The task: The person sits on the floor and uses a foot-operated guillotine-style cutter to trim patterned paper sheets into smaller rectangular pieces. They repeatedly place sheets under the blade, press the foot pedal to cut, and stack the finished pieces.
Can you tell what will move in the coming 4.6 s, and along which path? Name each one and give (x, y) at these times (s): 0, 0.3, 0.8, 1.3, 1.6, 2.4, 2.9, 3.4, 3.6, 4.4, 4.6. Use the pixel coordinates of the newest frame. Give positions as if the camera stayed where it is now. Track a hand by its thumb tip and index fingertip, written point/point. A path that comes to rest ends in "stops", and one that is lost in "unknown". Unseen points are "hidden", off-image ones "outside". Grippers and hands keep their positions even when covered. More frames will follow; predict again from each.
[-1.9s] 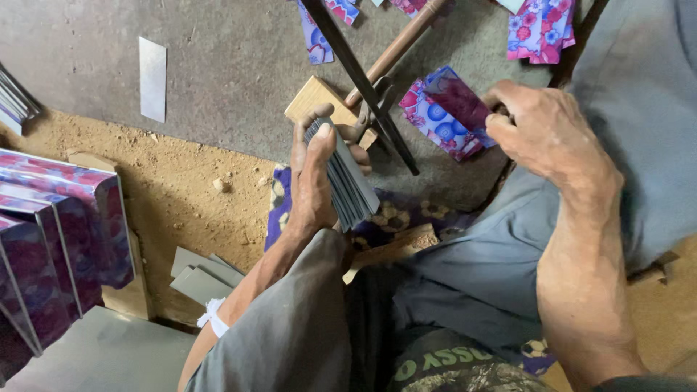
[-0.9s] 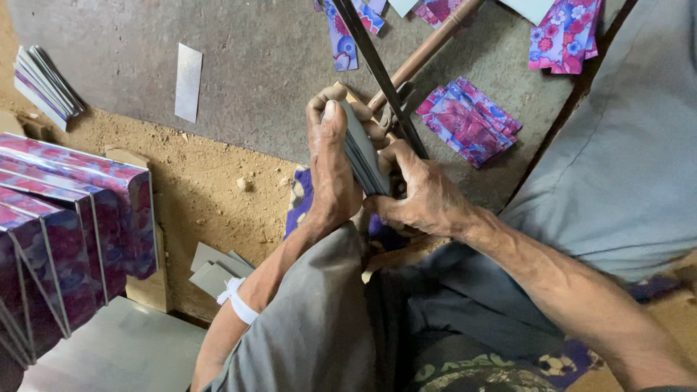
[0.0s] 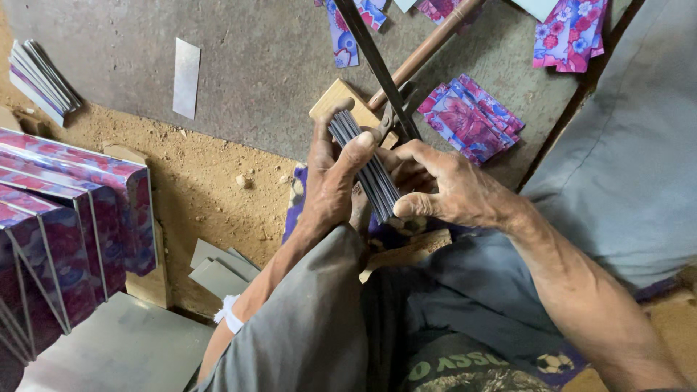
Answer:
right hand: (394, 214)/(387, 157) (395, 204)/(388, 160) (397, 204)/(387, 156) (398, 203)/(385, 152) (398, 200)/(385, 150) (492, 131)/(496, 113) (405, 204)/(407, 160) (395, 203)/(394, 158) (397, 197)/(393, 157) (402, 192)/(394, 154) (420, 175)/(419, 157)

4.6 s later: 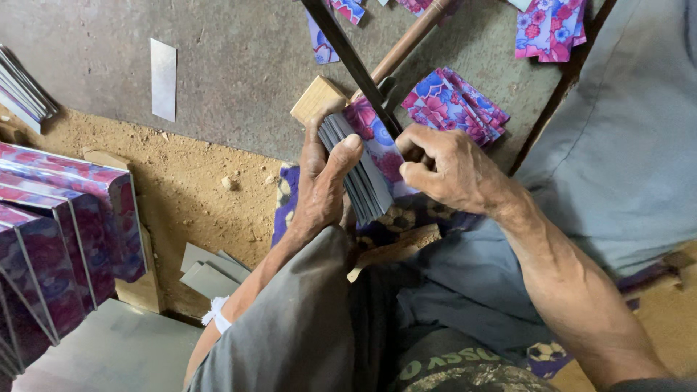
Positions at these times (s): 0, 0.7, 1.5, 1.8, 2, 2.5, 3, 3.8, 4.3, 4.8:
floral printed metal strips: (380, 145) (450, 109) (450, 109) (450, 109) (450, 109) (450, 109) (450, 109) hidden hidden hidden
floral printed metal strips: hidden hidden hidden hidden hidden hidden (382, 146) (442, 110) stops
right hand: (404, 171)/(403, 153) (479, 108)/(487, 82) (377, 197)/(372, 151) (378, 193)/(371, 147) (379, 194)/(370, 147) (382, 189)/(373, 145) (407, 167)/(404, 150) (477, 108)/(490, 78) (378, 205)/(384, 167) (380, 200)/(372, 160)

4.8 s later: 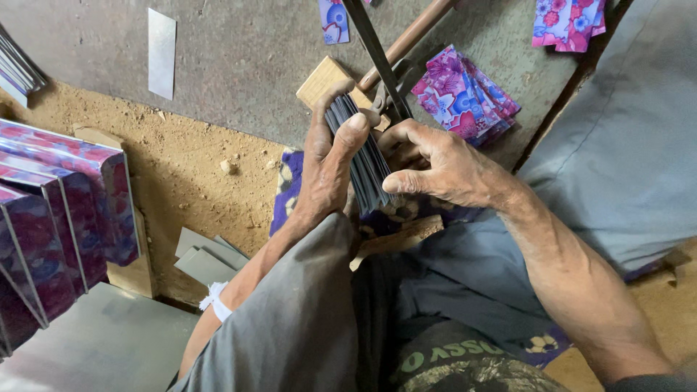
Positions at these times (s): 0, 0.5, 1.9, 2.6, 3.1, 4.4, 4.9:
floral printed metal strips: hidden hidden (376, 134) (382, 135) (384, 132) (380, 128) (439, 91)
left hand: (359, 121)/(348, 85) (356, 121)/(347, 84) (352, 120)/(345, 87) (353, 123)/(343, 88) (354, 118)/(348, 85) (368, 132)/(355, 85) (350, 136)/(339, 84)
right hand: (388, 187)/(379, 146) (388, 182)/(379, 141) (391, 176)/(381, 132) (409, 162)/(400, 134) (414, 149)/(409, 131) (415, 154)/(410, 126) (472, 117)/(469, 98)

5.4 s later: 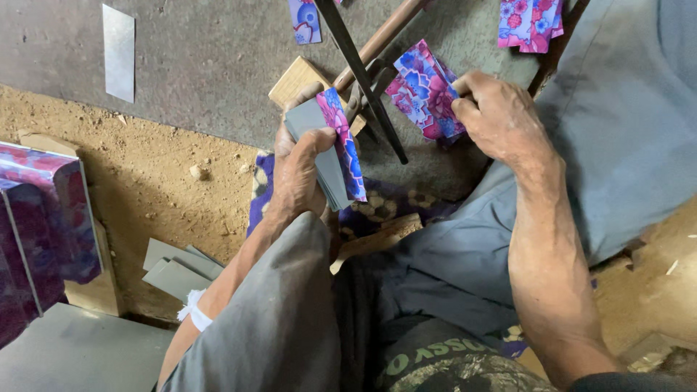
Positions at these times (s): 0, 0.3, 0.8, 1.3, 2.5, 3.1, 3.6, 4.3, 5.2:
stack of gray-backed metal strips: (327, 150) (329, 151) (323, 146) (317, 136) (324, 145) (328, 142) (326, 147) (326, 150) (330, 154)
floral printed metal strips: hidden hidden hidden hidden hidden hidden (341, 124) (372, 107) (429, 91)
left hand: (327, 137)/(316, 88) (331, 135)/(320, 88) (319, 121)/(306, 83) (276, 102)/(284, 64) (324, 113)/(310, 72) (321, 112)/(308, 70) (322, 115)/(310, 73) (330, 115)/(309, 75) (328, 117)/(310, 84)
right hand: (457, 100)/(459, 92) (454, 102)/(458, 95) (352, 171)/(357, 128) (328, 197)/(329, 122) (357, 178)/(345, 131) (359, 174)/(347, 128) (362, 168)/(354, 129) (412, 121)/(413, 116) (384, 165)/(385, 140)

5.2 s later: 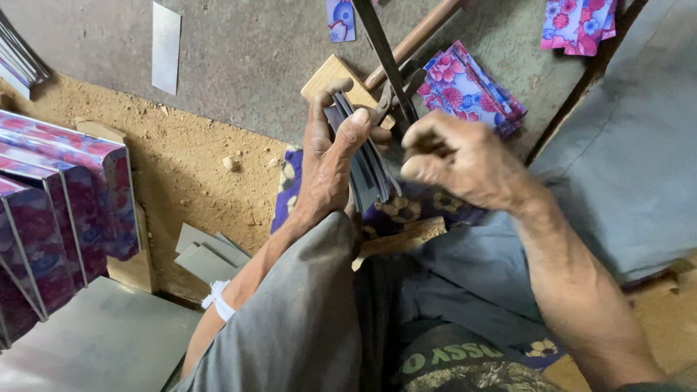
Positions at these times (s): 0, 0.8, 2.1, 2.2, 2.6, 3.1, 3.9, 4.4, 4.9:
right hand: (415, 166)/(417, 141) (382, 186)/(379, 137) (452, 122)/(460, 100) (410, 171)/(411, 136) (380, 183)/(376, 140) (383, 182)/(376, 141) (387, 175)/(375, 132) stops

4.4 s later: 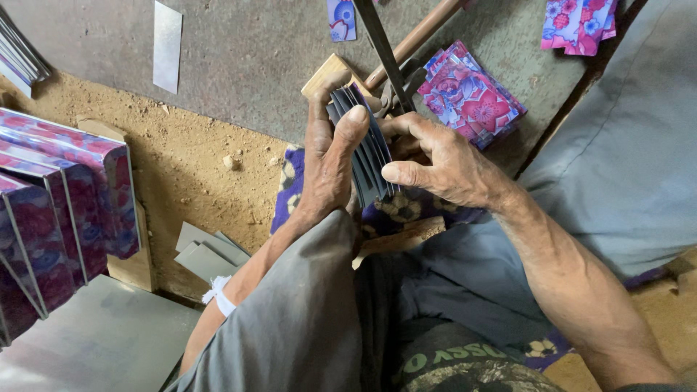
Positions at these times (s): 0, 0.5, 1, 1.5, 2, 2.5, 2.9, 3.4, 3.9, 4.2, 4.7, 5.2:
stack of gray-backed metal strips: (363, 146) (361, 145) (359, 146) (351, 150) (349, 150) (352, 131) (364, 123) (369, 124) (370, 131) stops
floral printed metal strips: hidden (377, 130) (379, 128) (502, 73) (471, 91) stops
left hand: (358, 114)/(343, 74) (360, 114)/(343, 77) (357, 112)/(342, 77) (338, 106)/(337, 78) (329, 105)/(341, 85) (331, 94)/(329, 64) (347, 98)/(335, 58) (364, 113)/(346, 65) stops
right hand: (387, 174)/(378, 130) (388, 173)/(381, 128) (394, 163)/(387, 128) (517, 93)/(519, 77) (486, 99)/(503, 70) (368, 186)/(375, 144) (382, 192)/(385, 137) (392, 177)/(388, 134) (394, 172)/(385, 128) stops

